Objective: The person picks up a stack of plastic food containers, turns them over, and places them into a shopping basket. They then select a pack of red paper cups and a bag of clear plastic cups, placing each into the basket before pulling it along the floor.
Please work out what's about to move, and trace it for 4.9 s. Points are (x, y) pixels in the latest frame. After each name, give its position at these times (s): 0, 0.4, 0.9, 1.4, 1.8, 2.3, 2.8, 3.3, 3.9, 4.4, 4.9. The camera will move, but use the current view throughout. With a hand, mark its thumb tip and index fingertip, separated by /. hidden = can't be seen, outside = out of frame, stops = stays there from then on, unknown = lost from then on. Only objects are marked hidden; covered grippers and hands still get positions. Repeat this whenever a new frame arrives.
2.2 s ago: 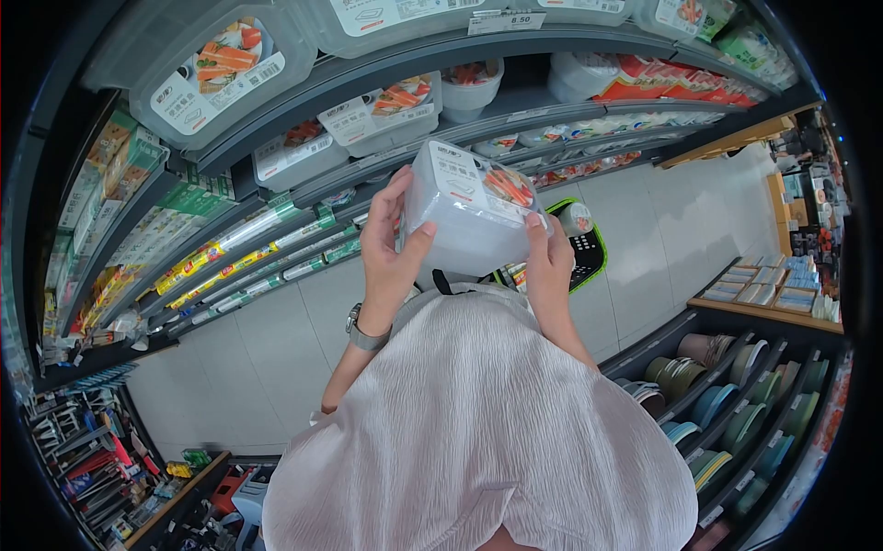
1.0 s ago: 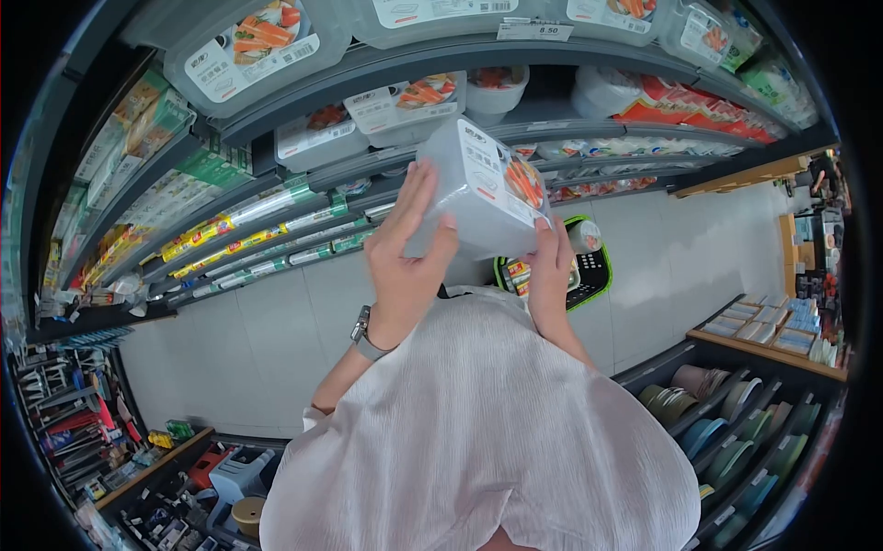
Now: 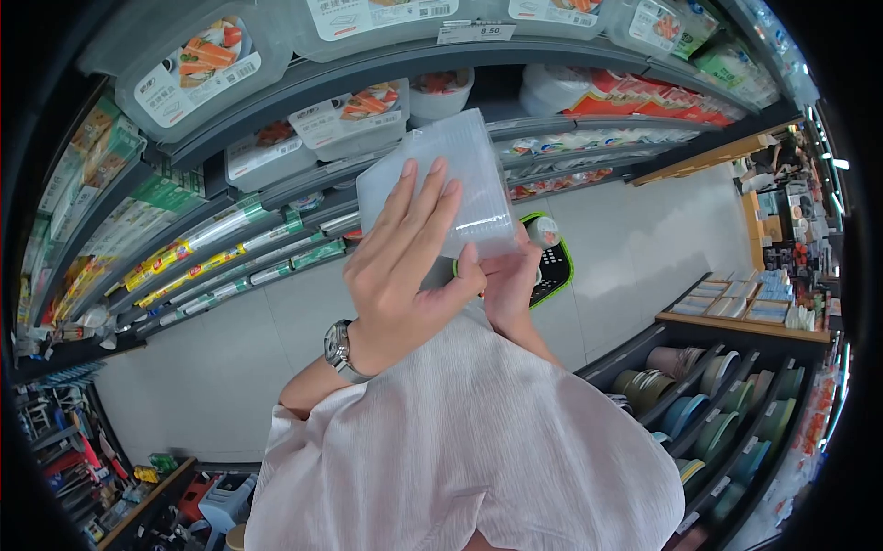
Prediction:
stack of clear plastic food containers: (441, 189) (452, 180) (478, 185) (485, 215) (475, 222) (468, 206) (470, 202) (484, 188) (476, 179) (520, 202) (516, 254)
left hand: (454, 248)/(453, 183) (464, 246)/(465, 184) (459, 254)/(457, 188) (448, 291)/(456, 239) (466, 309)/(495, 274) (466, 283)/(495, 249) (473, 277)/(501, 245) (466, 269)/(461, 212) (428, 202)/(402, 156) (484, 216)/(467, 170) (503, 255)/(497, 231)
right hand: (519, 234)/(494, 213) (533, 227)/(511, 199) (552, 231)/(543, 194) (564, 246)/(558, 198) (565, 241)/(538, 196) (553, 236)/(525, 193) (551, 233)/(525, 194) (574, 220)/(553, 185) (564, 238)/(558, 184) (581, 242)/(592, 214) (550, 261)/(553, 260)

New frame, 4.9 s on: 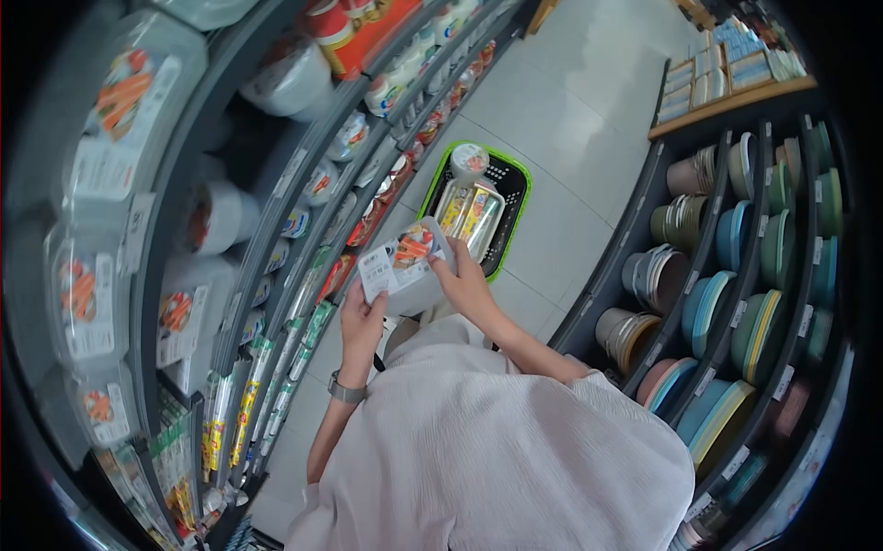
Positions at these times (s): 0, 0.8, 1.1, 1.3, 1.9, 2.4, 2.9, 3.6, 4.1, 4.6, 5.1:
stack of clear plastic food containers: (407, 266) (487, 222) (490, 210) (495, 200) (515, 115) stops
left hand: (384, 293)/(366, 270) (488, 208)/(483, 205) (490, 196)/(484, 193) (484, 205)/(480, 202) (392, 301)/(390, 308) (400, 293)/(399, 292) (362, 378)/(364, 384) (375, 350)/(370, 350) (387, 343)/(385, 347) (414, 319)/(416, 323) (463, 265)/(456, 264)
right hand: (433, 259)/(448, 242) (501, 180)/(510, 179) (497, 166)/(508, 168) (503, 178)/(515, 171) (515, 302)/(515, 309) (506, 276)/(504, 279) (520, 303)/(523, 309) (514, 312)/(517, 317) (532, 345)/(534, 351) (581, 302)/(578, 308) (589, 203)/(583, 207)

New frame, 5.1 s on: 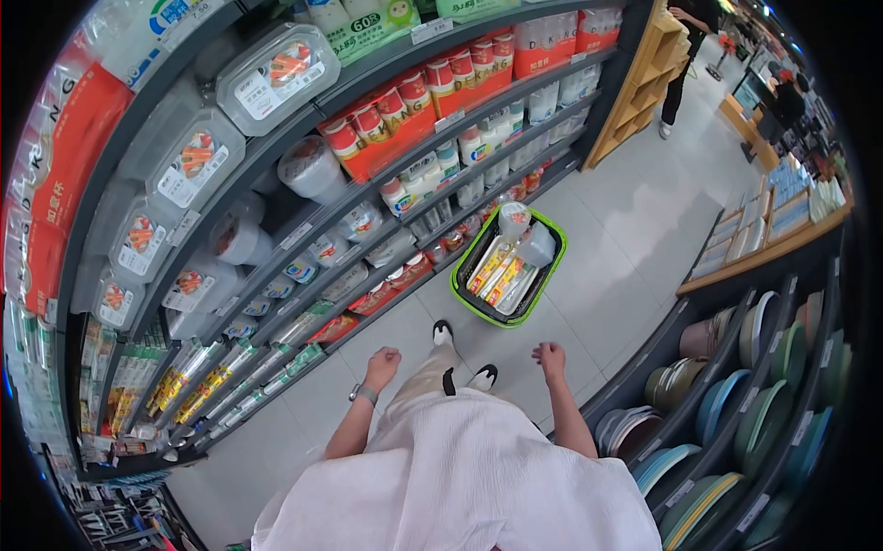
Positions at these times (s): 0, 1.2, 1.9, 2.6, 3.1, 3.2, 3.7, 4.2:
red pack of paper cups: (470, 76) (470, 76) (470, 76) (474, 75) (477, 74) (479, 72) (506, 56) (518, 156)
left hand: (399, 355)/(396, 353) (386, 188)/(370, 177) (442, 161)/(428, 152) (458, 87)/(429, 80) (471, 84)/(435, 76) (474, 81)/(438, 75) (514, 72)/(474, 52) (488, 154)/(465, 165)
right hand: (543, 343)/(538, 345) (463, 195)/(462, 200) (519, 84)/(523, 80) (505, 66)/(515, 49) (507, 68)/(510, 52) (511, 67)/(516, 50) (533, 56)/(534, 43) (559, 126)/(556, 127)

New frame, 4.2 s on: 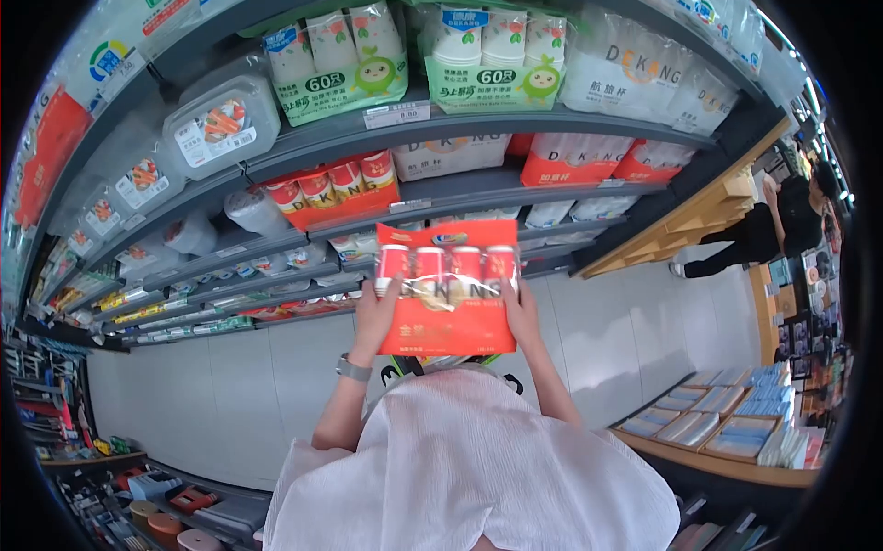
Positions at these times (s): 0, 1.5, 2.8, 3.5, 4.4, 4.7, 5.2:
red pack of paper cups: (446, 288) (346, 334) (368, 340) (380, 332) (398, 352) (396, 351) (386, 325)
left hand: (401, 283)/(380, 277) (297, 399)/(288, 376) (309, 393)/(312, 370) (312, 373)/(323, 357) (330, 354)/(350, 351) (328, 350)/(348, 349) (319, 359)/(326, 340)
right hand: (506, 281)/(511, 273) (378, 345)/(385, 315) (413, 340)/(419, 323) (434, 335)/(431, 317) (446, 329)/(435, 331) (445, 325)/(434, 327) (441, 320)/(434, 311)

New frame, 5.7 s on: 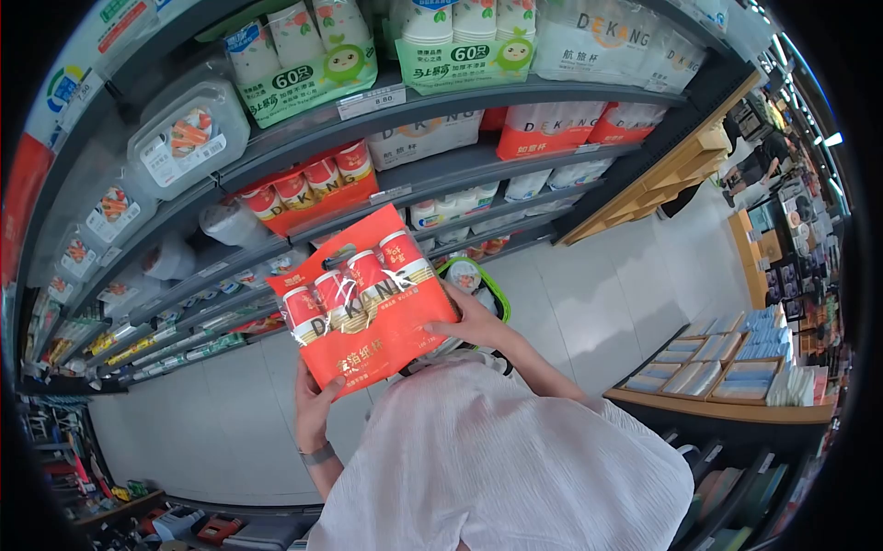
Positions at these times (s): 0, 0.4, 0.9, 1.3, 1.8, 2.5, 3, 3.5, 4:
red pack of paper cups: (366, 302) (367, 306) (354, 312) (352, 317) (364, 328) (355, 316) (355, 315) (363, 311) (395, 310)
left hand: (341, 378)/(316, 345) (346, 373)/(323, 346) (343, 379)/(319, 353) (338, 383)/(311, 354) (342, 380)/(313, 351) (291, 363)/(312, 356) (288, 362)/(315, 359) (315, 358)/(322, 349) (336, 338)/(335, 331)
right hand: (428, 329)/(427, 283) (428, 334)/(429, 290) (422, 340)/(423, 288) (417, 343)/(417, 291) (420, 345)/(426, 287) (422, 295)/(422, 292) (425, 292)/(423, 292) (430, 288)/(427, 287) (455, 291)/(454, 295)

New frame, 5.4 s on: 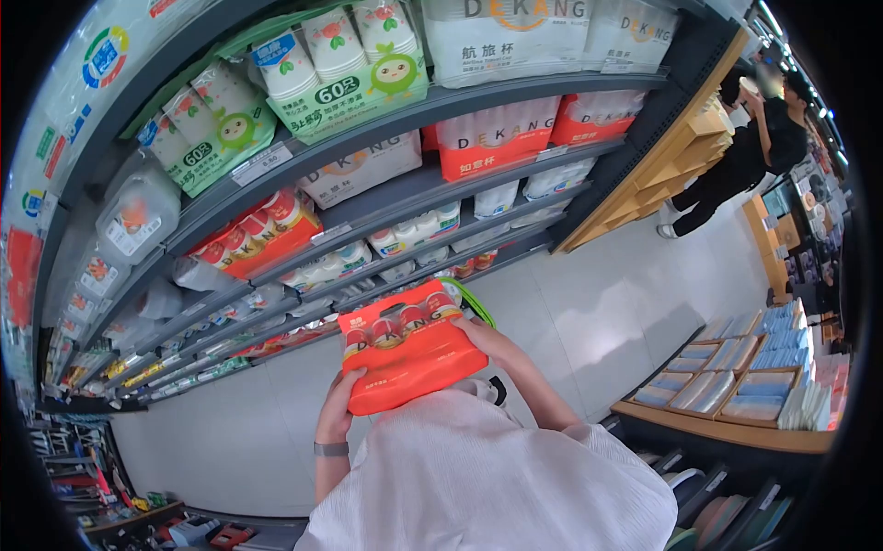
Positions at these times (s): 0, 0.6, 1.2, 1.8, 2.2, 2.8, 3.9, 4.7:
red pack of paper cups: (408, 347) (418, 365) (386, 373) (356, 379) (352, 378) (339, 388) (331, 391) (344, 377)
left hand: (361, 370)/(365, 363) (371, 376)/(380, 377) (339, 388)/(350, 388) (310, 396)/(323, 394) (305, 397)/(317, 395) (300, 415)/(313, 411) (294, 420)/(307, 414) (305, 403)/(318, 397)
right hand: (453, 316)/(453, 325) (456, 326)/(469, 337) (413, 325)/(422, 330) (376, 330)/(384, 331) (322, 270)/(330, 244) (279, 230)/(278, 203) (278, 211)/(282, 192) (354, 277)/(367, 268)

